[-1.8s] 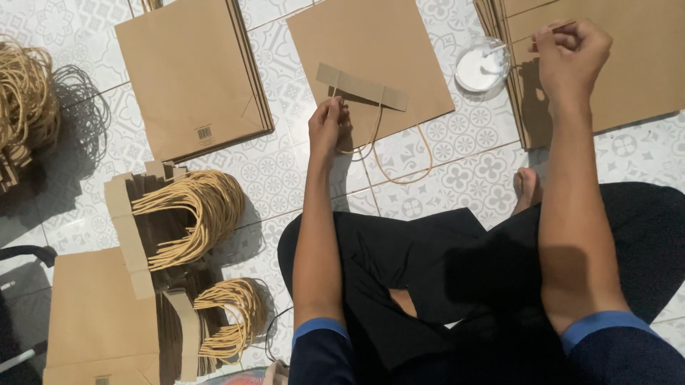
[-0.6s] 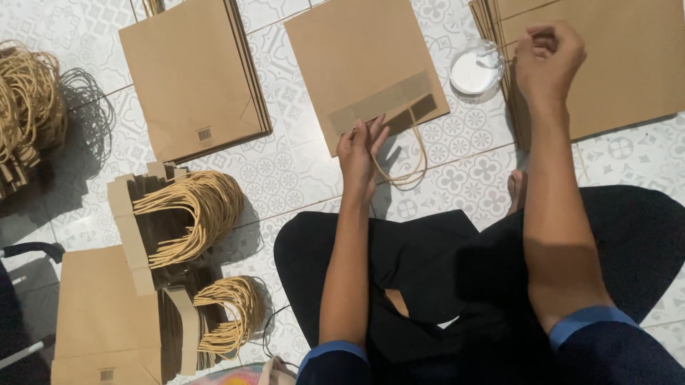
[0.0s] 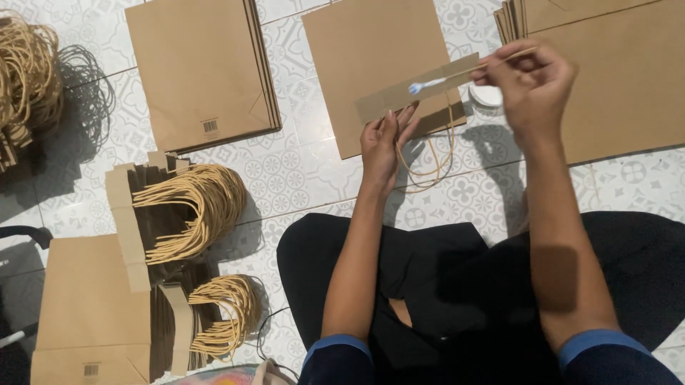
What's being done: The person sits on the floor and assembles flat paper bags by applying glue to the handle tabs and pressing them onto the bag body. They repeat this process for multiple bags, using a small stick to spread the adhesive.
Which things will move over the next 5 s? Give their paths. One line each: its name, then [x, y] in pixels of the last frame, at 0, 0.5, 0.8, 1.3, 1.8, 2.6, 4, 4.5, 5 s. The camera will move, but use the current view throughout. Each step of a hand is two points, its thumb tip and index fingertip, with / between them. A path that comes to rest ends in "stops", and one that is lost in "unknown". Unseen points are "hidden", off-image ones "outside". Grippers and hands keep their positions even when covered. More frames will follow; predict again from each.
thin wooden glue stick with blue tip: [473, 70] [453, 81] [451, 82] [490, 66] [441, 89] [475, 72] [431, 90] [427, 91] [445, 83]
left hand: [388, 113]/[402, 113] [390, 115]/[403, 116] [389, 115]/[404, 116] [389, 115]/[404, 115] [394, 116]/[408, 115] [392, 117]/[406, 114] [403, 119]/[408, 102] stops
right hand: [490, 61]/[500, 54] [463, 75]/[474, 69] [461, 75]/[471, 70] [499, 61]/[505, 56] [449, 87]/[455, 82] [483, 69]/[482, 64] [450, 81]/[454, 76] [443, 84]/[450, 78] [462, 74]/[469, 69]

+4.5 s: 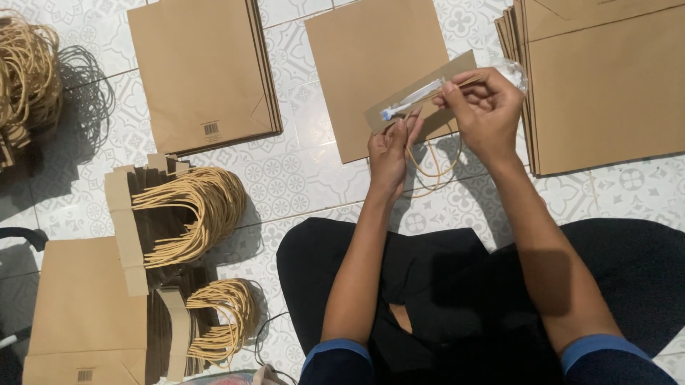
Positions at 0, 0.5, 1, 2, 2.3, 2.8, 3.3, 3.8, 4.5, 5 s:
thin wooden glue stick with blue tip: [431, 95] [449, 87] [554, 61] [543, 75] [535, 76] [540, 72] [499, 73] [448, 94] [475, 81] [486, 77]
right hand: [447, 88]/[454, 83] [466, 78]/[473, 73] [569, 60]/[572, 56] [560, 69]/[561, 64] [538, 75]/[539, 72] [546, 70]/[547, 66] [513, 65]/[526, 50] [456, 90]/[464, 76] [484, 75]/[496, 61] [495, 68]/[508, 58]

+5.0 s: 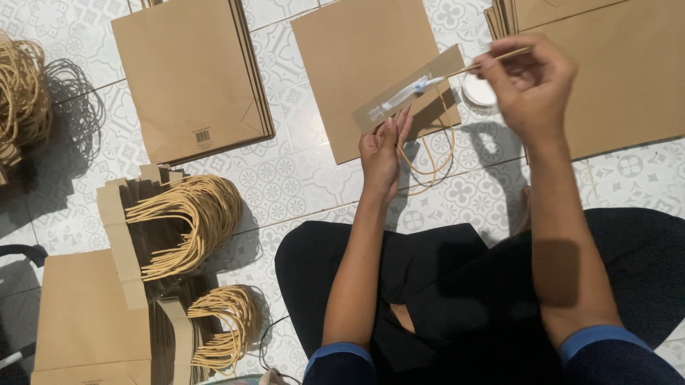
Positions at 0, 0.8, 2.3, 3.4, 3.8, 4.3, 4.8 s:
thin wooden glue stick with blue tip: [473, 67] [507, 49] [464, 72] [420, 101] [428, 95] [441, 86] [424, 93]
right hand: [482, 58]/[494, 46] [519, 44]/[530, 36] [469, 68]/[478, 60] [424, 99]/[428, 89] [438, 91]/[444, 80] [447, 85]/[451, 74] [436, 83]/[442, 76]

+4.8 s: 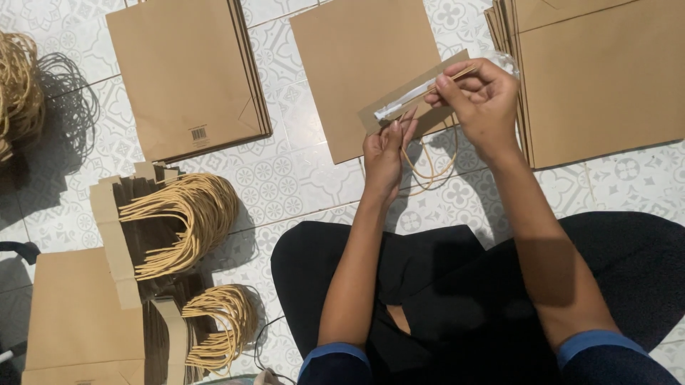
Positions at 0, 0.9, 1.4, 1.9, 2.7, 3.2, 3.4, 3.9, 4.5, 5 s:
brown paper bag: [374, 70] [374, 70] [374, 70] [374, 70] [374, 70] [374, 70] [373, 51] [357, 61] [353, 47] [364, 51]
twine handle with cardboard tab: [416, 97] [412, 97] [408, 95] [398, 87] [508, 28] [530, 19] [530, 10] [511, 13] [418, 129] [391, 118]
thin wooden glue stick with blue tip: [427, 92] [485, 61] [538, 57] [523, 98] stops
left hand: [397, 122]/[401, 105] [394, 124]/[398, 108] [388, 122]/[390, 106] [374, 113]/[380, 98] [383, 166]/[382, 162] [382, 143]/[385, 129] [367, 129]/[372, 115] [343, 120]/[335, 106] [335, 109]/[330, 95] [357, 115]/[354, 104]
right hand: [440, 82]/[446, 75] [503, 51]/[510, 43] [554, 48]/[565, 39] [446, 90]/[435, 102] [494, 56]/[487, 62] [505, 56]/[494, 60] [505, 53]/[495, 59] [500, 55]/[492, 61] [443, 172]/[439, 172] [396, 153]/[406, 164]

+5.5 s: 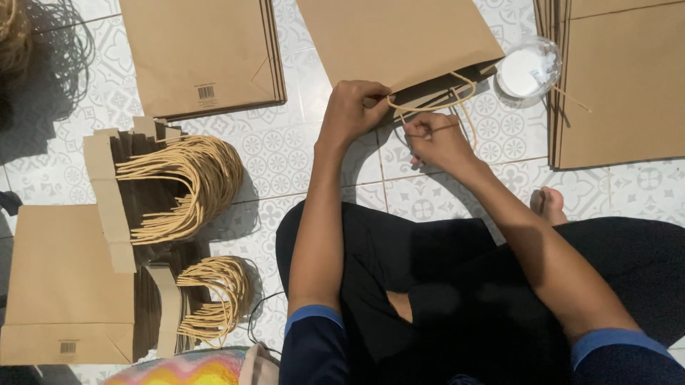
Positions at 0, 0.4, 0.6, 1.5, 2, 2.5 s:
brown paper bag: [398, 37] [396, 43] [393, 45] stops
twine handle with cardboard tab: [431, 103] [430, 107] [425, 110] [419, 117] stops
left hand: [389, 102]/[390, 94] [392, 107]/[391, 100] [389, 110]/[389, 102] [390, 109]/[386, 106] stops
right hand: [410, 132]/[410, 143] [406, 136]/[410, 141] [422, 136]/[425, 139] [456, 122]/[457, 123] [467, 116]/[463, 114] [455, 118]/[456, 112]

